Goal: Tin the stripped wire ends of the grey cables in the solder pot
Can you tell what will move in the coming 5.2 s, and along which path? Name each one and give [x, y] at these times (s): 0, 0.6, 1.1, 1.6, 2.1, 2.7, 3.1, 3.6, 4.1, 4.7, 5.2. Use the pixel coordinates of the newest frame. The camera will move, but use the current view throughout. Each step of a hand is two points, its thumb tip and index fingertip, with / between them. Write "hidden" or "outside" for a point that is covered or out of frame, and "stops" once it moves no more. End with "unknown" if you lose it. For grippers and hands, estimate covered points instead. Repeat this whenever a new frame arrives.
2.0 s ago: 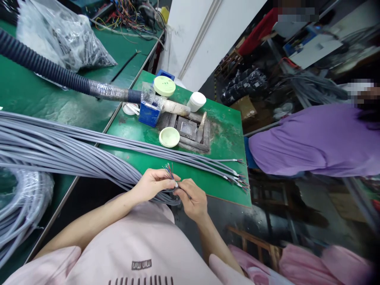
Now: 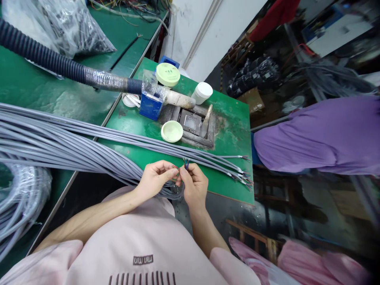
grey cable with stripped wire ends: [183, 185] [196, 179] [205, 169] [203, 166] [217, 177] [203, 159] hidden hidden hidden hidden hidden
grey cable with stripped wire ends: hidden hidden hidden hidden hidden hidden [205, 203] [178, 185] [172, 179] [168, 177] [180, 194]
left hand: [181, 170]/[176, 173] [195, 154]/[194, 158] [182, 168]/[185, 161] [180, 167]/[185, 161] [180, 167]/[183, 161] [192, 163]/[189, 161] [184, 193]/[181, 190] [169, 171]/[167, 170] [169, 164]/[169, 157] [165, 155]/[162, 158] [167, 174]/[168, 173]
right hand: [181, 168]/[179, 173] [197, 144]/[198, 153] [200, 124]/[203, 130] [196, 123]/[199, 128] [223, 138]/[226, 149] [210, 192]/[199, 188] [215, 182]/[207, 187] [172, 184]/[178, 195] [166, 178]/[174, 190] [163, 176]/[169, 187] [172, 167]/[160, 166]

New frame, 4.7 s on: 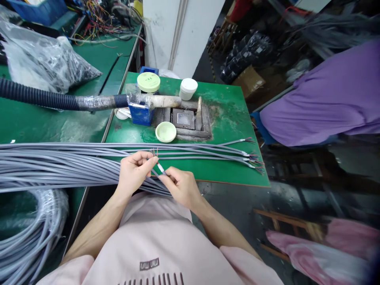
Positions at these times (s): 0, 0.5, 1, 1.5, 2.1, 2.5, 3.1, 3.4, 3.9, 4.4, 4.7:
grey cable with stripped wire ends: [166, 176] [179, 189] [184, 191] [194, 168] [196, 161] [203, 151] [203, 141] [204, 141] [204, 141] [206, 151] [201, 169]
left hand: [158, 157]/[156, 160] [163, 173]/[164, 172] [167, 157]/[166, 160] [168, 159]/[169, 156] [162, 161]/[164, 160] [161, 160]/[163, 159] [162, 160]/[164, 159] [162, 160]/[164, 159] [162, 161]/[165, 159] [162, 160]/[165, 159] [165, 159]/[167, 158]
right hand: [161, 176]/[169, 185] [165, 166]/[156, 168] [171, 158]/[170, 160] [167, 131]/[173, 137] [166, 131]/[170, 136] [179, 119]/[182, 123] [186, 118]/[188, 119] [185, 117]/[189, 119] [187, 118]/[189, 120] [186, 119]/[190, 123] [185, 135]/[187, 141]

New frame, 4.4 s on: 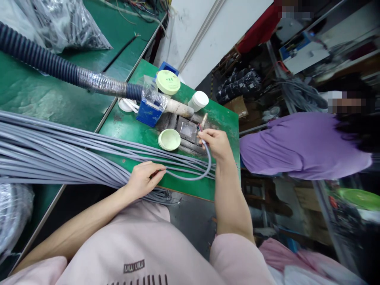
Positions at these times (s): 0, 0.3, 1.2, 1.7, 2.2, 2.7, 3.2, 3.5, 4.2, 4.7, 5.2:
grey cable with stripped wire ends: [207, 171] [206, 192] [196, 204] [193, 202] [189, 200] [185, 195] [216, 185] [207, 160] [196, 157] [214, 149] [208, 138]
left hand: [164, 171]/[167, 170] [170, 172]/[170, 170] [186, 180]/[188, 173] [188, 183]/[187, 182] [182, 179]/[181, 177] [177, 167]/[175, 170] [174, 177]/[177, 173] [162, 176]/[167, 167] [159, 176]/[164, 165] [159, 175]/[162, 160] [160, 175]/[162, 160]
right hand: [196, 133]/[199, 138] [197, 153]/[196, 158] [193, 180]/[195, 162] [194, 172]/[188, 177] [187, 168]/[182, 174] [185, 183]/[182, 176] [202, 152]/[196, 147] [193, 133]/[188, 134] [179, 131]/[175, 134] [208, 125]/[203, 125] [204, 121]/[200, 121]

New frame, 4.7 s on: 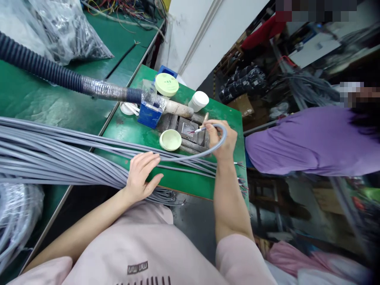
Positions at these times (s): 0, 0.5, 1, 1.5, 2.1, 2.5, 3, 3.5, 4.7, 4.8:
grey cable with stripped wire ends: [215, 147] [209, 137] [211, 140] [190, 220] [182, 200] [178, 199] [183, 201] [184, 202] [193, 181] [193, 180]
left hand: [160, 174]/[161, 159] [161, 175]/[162, 159] [160, 174]/[162, 159] [178, 180]/[180, 181] [176, 188]/[177, 187] [172, 183]/[169, 183] [177, 185]/[172, 186] [176, 179]/[174, 181] [161, 171]/[164, 168] [161, 170]/[163, 167]
right hand: [207, 124]/[203, 124] [204, 120]/[200, 120] [206, 123]/[201, 123] [190, 202]/[177, 200] [180, 199]/[183, 177] [176, 199]/[177, 177] [170, 198]/[174, 179] [177, 186]/[181, 182] [176, 143]/[173, 140] [175, 142]/[172, 141]

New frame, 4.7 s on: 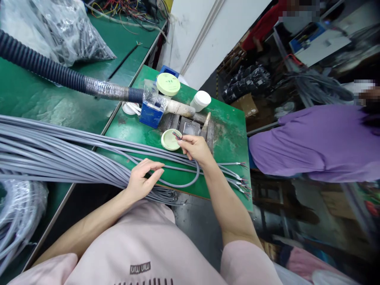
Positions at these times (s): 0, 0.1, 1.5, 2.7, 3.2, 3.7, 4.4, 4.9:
grey cable with stripped wire ends: [194, 180] [194, 180] [200, 183] [184, 202] [183, 199] [191, 197] [211, 160] [208, 157]
left hand: [162, 170]/[165, 167] [162, 169]/[164, 167] [163, 168]/[165, 166] [181, 174]/[175, 175] [176, 164]/[174, 169] [184, 169]/[183, 171] [171, 172]/[173, 168] [171, 171]/[173, 168]
right hand: [178, 142]/[174, 140] [177, 142]/[174, 140] [189, 152]/[192, 140] [182, 173]/[182, 177] [180, 169]/[179, 171] [187, 161]/[189, 167] [197, 133]/[203, 135] [194, 133]/[198, 134]

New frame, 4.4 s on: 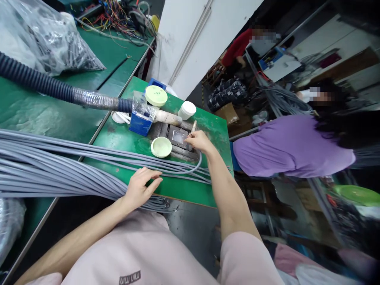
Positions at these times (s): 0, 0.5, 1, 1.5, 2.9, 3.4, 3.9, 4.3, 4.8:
grey cable with stripped wire ends: [198, 165] [195, 163] [201, 180] [208, 205] hidden hidden hidden hidden hidden
grey cable with stripped wire ends: hidden hidden hidden hidden [218, 202] [216, 221] [194, 233] [198, 233] [198, 232]
left hand: [160, 179]/[162, 175] [160, 179]/[162, 175] [160, 179]/[162, 176] [161, 181]/[164, 178] [179, 200]/[176, 200] [176, 196]/[178, 188] [180, 197]/[178, 192] [187, 185]/[182, 186] [192, 187]/[184, 185]
right hand: [184, 140]/[190, 142] [182, 140]/[186, 141] [188, 146]/[194, 150] [199, 166]/[201, 168] [249, 198]/[239, 192] [245, 209]/[239, 200] [185, 209]/[177, 208] [189, 205]/[179, 206] [187, 203]/[177, 204]

